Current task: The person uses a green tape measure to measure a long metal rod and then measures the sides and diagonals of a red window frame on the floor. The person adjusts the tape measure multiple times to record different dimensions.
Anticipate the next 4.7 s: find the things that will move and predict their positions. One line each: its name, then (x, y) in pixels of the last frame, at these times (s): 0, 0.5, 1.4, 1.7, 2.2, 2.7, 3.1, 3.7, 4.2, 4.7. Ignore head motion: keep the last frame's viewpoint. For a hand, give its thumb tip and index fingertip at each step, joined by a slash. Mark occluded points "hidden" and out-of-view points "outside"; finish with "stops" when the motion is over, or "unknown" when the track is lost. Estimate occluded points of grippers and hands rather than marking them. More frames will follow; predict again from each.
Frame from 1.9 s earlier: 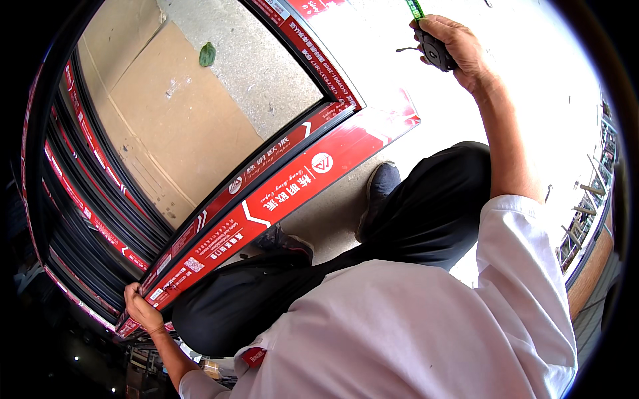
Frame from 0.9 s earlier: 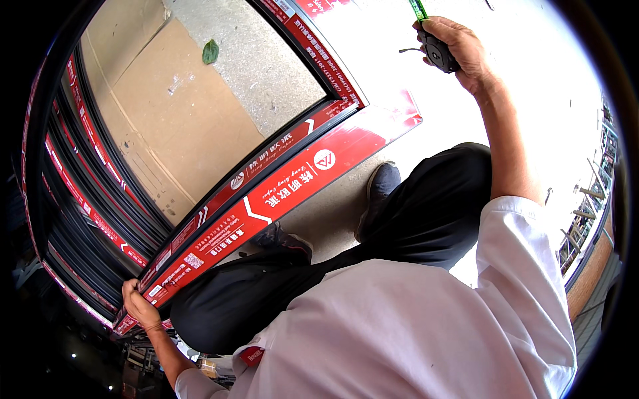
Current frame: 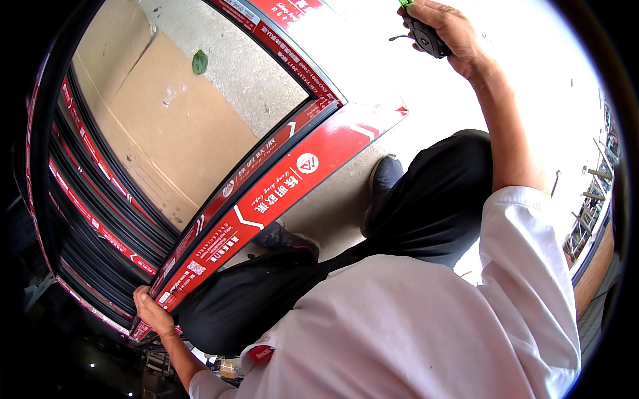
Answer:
green tape measure with black case: (427, 38) (426, 37) (430, 37) (431, 38) (429, 38) (431, 38) (428, 38) (427, 34) (440, 35) (438, 37)
red and black window frame: (241, 217) (236, 216) (227, 214) (224, 214) (230, 215) (240, 211) (245, 211) (248, 210) (168, 289) (168, 286)
left hand: (144, 294)/(148, 288) (174, 259)/(170, 252) (153, 243)/(164, 263) (153, 242)/(158, 268) (170, 248)/(172, 253) (175, 250)/(175, 254) (179, 251)/(174, 255) (181, 250)/(176, 254) (192, 248)/(186, 245) (189, 247)/(184, 243)
right hand: (408, 7)/(405, 15) (405, 9)/(406, 17) (410, 7)/(412, 19) (411, 7)/(411, 18) (409, 7)/(408, 18) (411, 9)/(402, 14) (408, 9)/(401, 16) (408, 6)/(400, 12) (424, 32)/(418, 36) (422, 36)/(421, 41)

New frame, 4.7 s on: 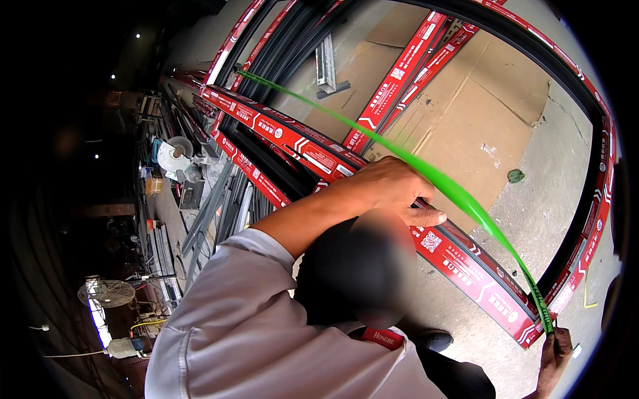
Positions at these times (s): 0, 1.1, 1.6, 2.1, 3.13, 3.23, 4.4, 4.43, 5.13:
green tape measure with black case: (552, 344) (562, 330) (563, 324) (557, 332) stops
red and black window frame: (359, 178) (366, 182) (416, 229) (436, 252) (418, 236) stops
left hand: (438, 225)/(419, 205) (434, 214)/(416, 204) (419, 201)/(415, 197) (410, 194)/(403, 182) (401, 182)/(397, 174) stops
right hand: (551, 336)/(549, 337) (557, 322)/(555, 324) (558, 317)/(558, 312) (553, 328)/(548, 331) (550, 337)/(548, 341) stops

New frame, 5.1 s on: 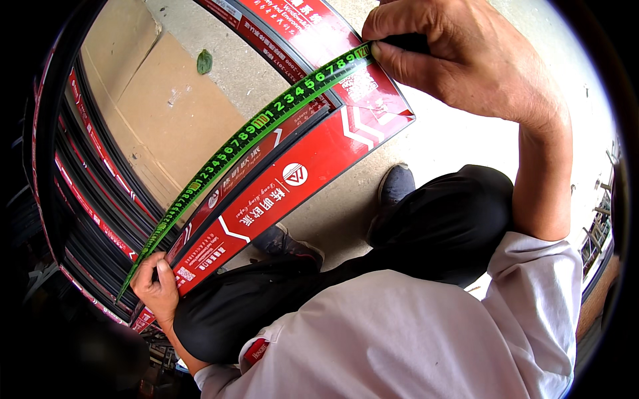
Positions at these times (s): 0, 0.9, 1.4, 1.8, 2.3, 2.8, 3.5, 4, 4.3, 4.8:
green tape measure with black case: (405, 42) (407, 44) (406, 45) (408, 45) (411, 49) (411, 49) (418, 52) stops
left hand: (161, 260)/(160, 255) (163, 257)/(161, 256) (162, 258)/(160, 255) (160, 258)/(158, 257) (159, 258)/(158, 258) (160, 262)/(162, 258) (153, 270)/(160, 258) (148, 274)/(150, 260) stops
right hand: (392, 62)/(406, 64) (399, 64)/(410, 68) (397, 64)/(409, 65) (397, 67)/(408, 69) (396, 71)/(406, 71) (398, 67)/(412, 72) (411, 68)/(428, 74) (413, 67)/(425, 75) (412, 65)/(427, 73) (411, 63)/(420, 68)

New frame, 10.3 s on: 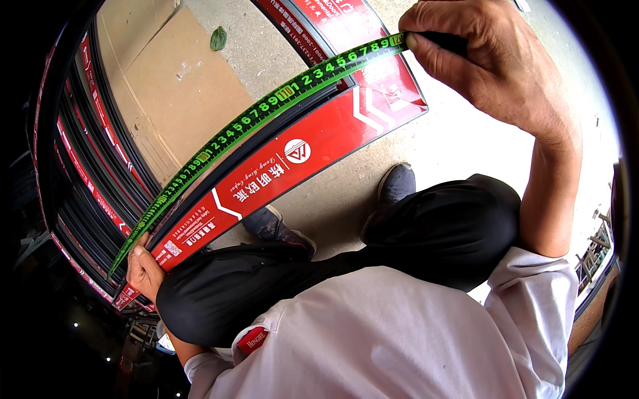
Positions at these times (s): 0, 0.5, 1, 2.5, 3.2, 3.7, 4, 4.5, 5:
right hand: (432, 49)/(435, 55) (429, 50)/(432, 53) (431, 50)/(435, 54) (442, 51)/(462, 64) (439, 51)/(453, 58) (436, 50)/(446, 57) (441, 52)/(447, 59) (437, 51)/(443, 55) (434, 54)/(441, 58)

